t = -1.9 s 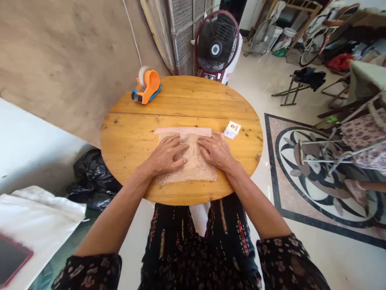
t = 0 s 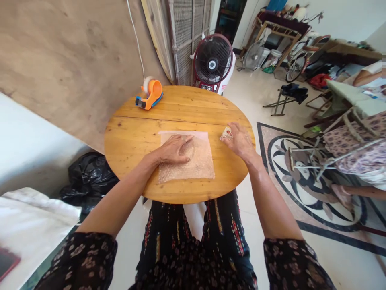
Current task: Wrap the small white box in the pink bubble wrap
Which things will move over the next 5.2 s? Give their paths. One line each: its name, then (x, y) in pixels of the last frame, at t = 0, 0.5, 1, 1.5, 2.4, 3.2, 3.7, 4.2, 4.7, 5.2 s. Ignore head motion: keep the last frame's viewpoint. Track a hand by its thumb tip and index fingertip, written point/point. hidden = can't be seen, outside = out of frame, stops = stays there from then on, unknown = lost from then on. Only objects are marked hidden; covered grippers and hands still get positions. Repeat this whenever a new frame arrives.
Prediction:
small white box: (227, 134) (218, 143) (188, 147) stops
left hand: (188, 159)/(193, 137) (188, 159)/(193, 136) (190, 159)/(193, 146) (184, 152)/(190, 131) (181, 151)/(189, 132) (181, 151)/(189, 133) (180, 150)/(189, 130) (180, 149)/(187, 129) (184, 149)/(190, 138) (183, 150)/(192, 140)
right hand: (224, 139)/(226, 124) (217, 152)/(217, 137) (191, 156)/(187, 144) (191, 154)/(183, 137) (189, 153)/(184, 139) (192, 154)/(185, 139) (190, 155)/(184, 138) (193, 147)/(190, 131) (196, 142)/(191, 130) (192, 178)/(185, 143)

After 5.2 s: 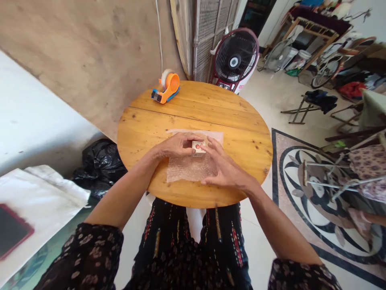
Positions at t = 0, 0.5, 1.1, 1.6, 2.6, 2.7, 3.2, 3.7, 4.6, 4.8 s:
pink bubble wrap sheet: (194, 157) (191, 150) (194, 146) (196, 145) (198, 147) (198, 147) (197, 145) (193, 144) (189, 144) (189, 143)
left hand: (195, 152)/(206, 141) (195, 152)/(203, 146) (193, 136)/(200, 141) (194, 145)/(195, 144) (195, 143)/(191, 146) (195, 143)/(191, 146) (194, 144)/(191, 146) (182, 146)/(174, 147) (193, 151)/(184, 150) (191, 151)/(181, 145)
right hand: (202, 184)/(199, 145) (207, 162)/(203, 164) (205, 143)/(206, 147) (205, 144)/(205, 146) (209, 144)/(204, 142) (209, 146)/(203, 143) (199, 150)/(198, 150) stops

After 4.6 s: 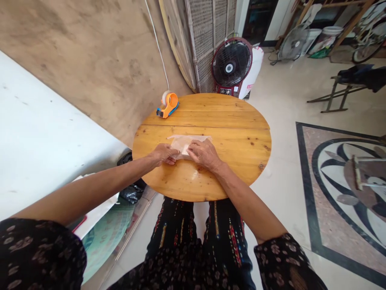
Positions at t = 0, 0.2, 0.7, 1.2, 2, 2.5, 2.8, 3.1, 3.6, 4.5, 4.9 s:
pink bubble wrap sheet: (186, 147) (186, 147) (186, 146) (188, 146) (188, 145) (189, 146) (189, 145) (189, 145) (189, 148) (195, 149) (196, 150)
left hand: (184, 153)/(176, 152) (183, 152)/(175, 149) (184, 151)/(181, 150) (186, 149)/(184, 148) (187, 149)/(186, 149) (186, 151)/(189, 150) (185, 152)/(189, 151) (184, 152)/(190, 150) (184, 153)/(191, 151) (184, 154)/(193, 155) (185, 153)/(193, 155)
right hand: (189, 150)/(190, 152) (188, 150)/(190, 151) (189, 150)/(189, 152) (189, 151)/(188, 153) (189, 152)/(187, 139) (191, 152)/(189, 136) (192, 153)/(189, 137) (192, 153)/(188, 137) (197, 147)/(192, 142) (205, 154)/(211, 158) (205, 152)/(210, 150)

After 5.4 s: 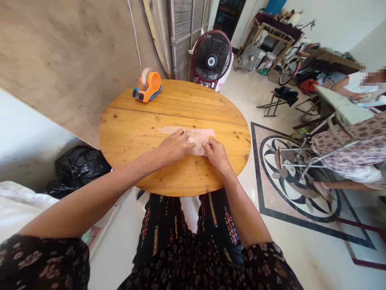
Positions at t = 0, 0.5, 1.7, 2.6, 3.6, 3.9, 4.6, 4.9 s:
pink bubble wrap sheet: (194, 142) (193, 141) (185, 139) (187, 134) (191, 131) (194, 131) stops
left hand: (184, 146)/(191, 148) (184, 144)/(194, 141) (181, 145)/(184, 141) (186, 141)/(189, 143) stops
right hand: (203, 144)/(208, 150) (197, 137)/(200, 143) (187, 145)/(185, 143) (197, 130)/(194, 122) (195, 124)/(196, 123) (196, 125)/(196, 123) (197, 122)/(195, 120) (193, 114)/(194, 114)

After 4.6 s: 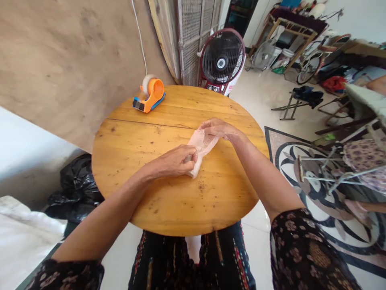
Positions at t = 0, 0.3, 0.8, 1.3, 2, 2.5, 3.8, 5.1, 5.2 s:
right hand: (202, 136)/(199, 134) (197, 127)/(198, 127) (193, 135)/(188, 126) (219, 145)/(206, 137) (207, 146)/(198, 148) (203, 150)/(201, 154) (203, 137)/(194, 135) (203, 137)/(205, 125) (202, 139)/(205, 131)

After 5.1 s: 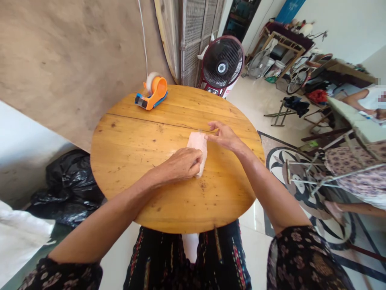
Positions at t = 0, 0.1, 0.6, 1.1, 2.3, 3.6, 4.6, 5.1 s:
pink bubble wrap sheet: (198, 150) (197, 150) (198, 150) (199, 152) (201, 151) (196, 157) (191, 164) (191, 167)
left hand: (195, 165)/(197, 167) (195, 165)/(196, 166) (195, 165)/(196, 167) (195, 165)/(197, 166) (195, 164)/(197, 167) (194, 163)/(196, 164) (190, 163)/(185, 168) (191, 168)/(182, 162)
right hand: (205, 137)/(207, 126) (205, 140)/(207, 132) (199, 138)/(200, 133) (204, 137)/(204, 137) (204, 136)/(202, 136) (200, 146)/(202, 147) (195, 159)/(197, 161) (194, 159)/(195, 160)

